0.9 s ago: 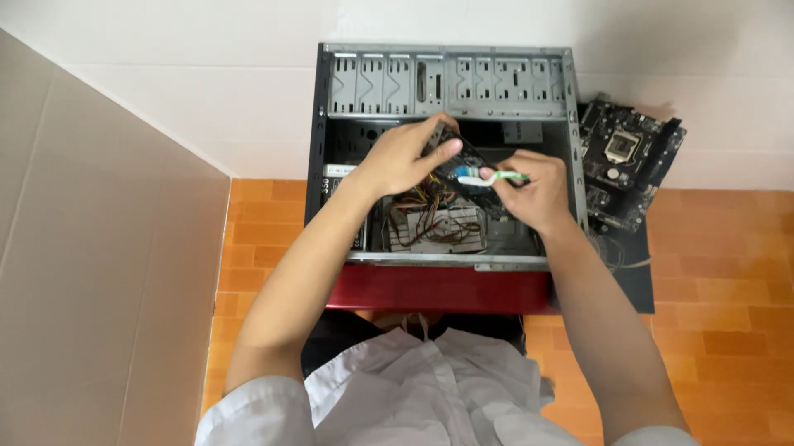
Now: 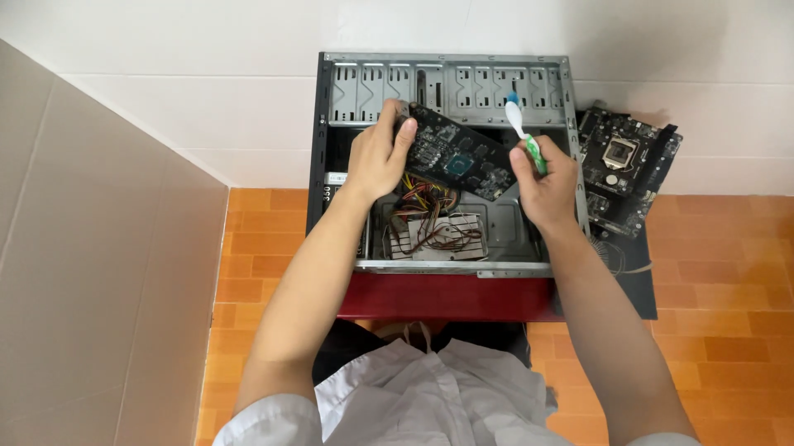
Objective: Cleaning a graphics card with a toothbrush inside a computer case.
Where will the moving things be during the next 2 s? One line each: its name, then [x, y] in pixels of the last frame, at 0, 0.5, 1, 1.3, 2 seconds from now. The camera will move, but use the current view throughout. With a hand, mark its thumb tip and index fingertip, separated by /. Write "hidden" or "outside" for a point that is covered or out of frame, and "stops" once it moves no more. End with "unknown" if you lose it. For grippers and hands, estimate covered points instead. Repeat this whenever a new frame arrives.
black graphics card: [458, 152] [455, 126] [458, 129] [455, 133] [457, 136]
green and white toothbrush: [526, 135] [498, 128] [474, 149] stops
left hand: [412, 121]/[406, 122] [386, 101]/[384, 84] [391, 104]/[398, 89] stops
right hand: [518, 148]/[512, 159] [509, 147]/[500, 166] [488, 165]/[490, 184] stops

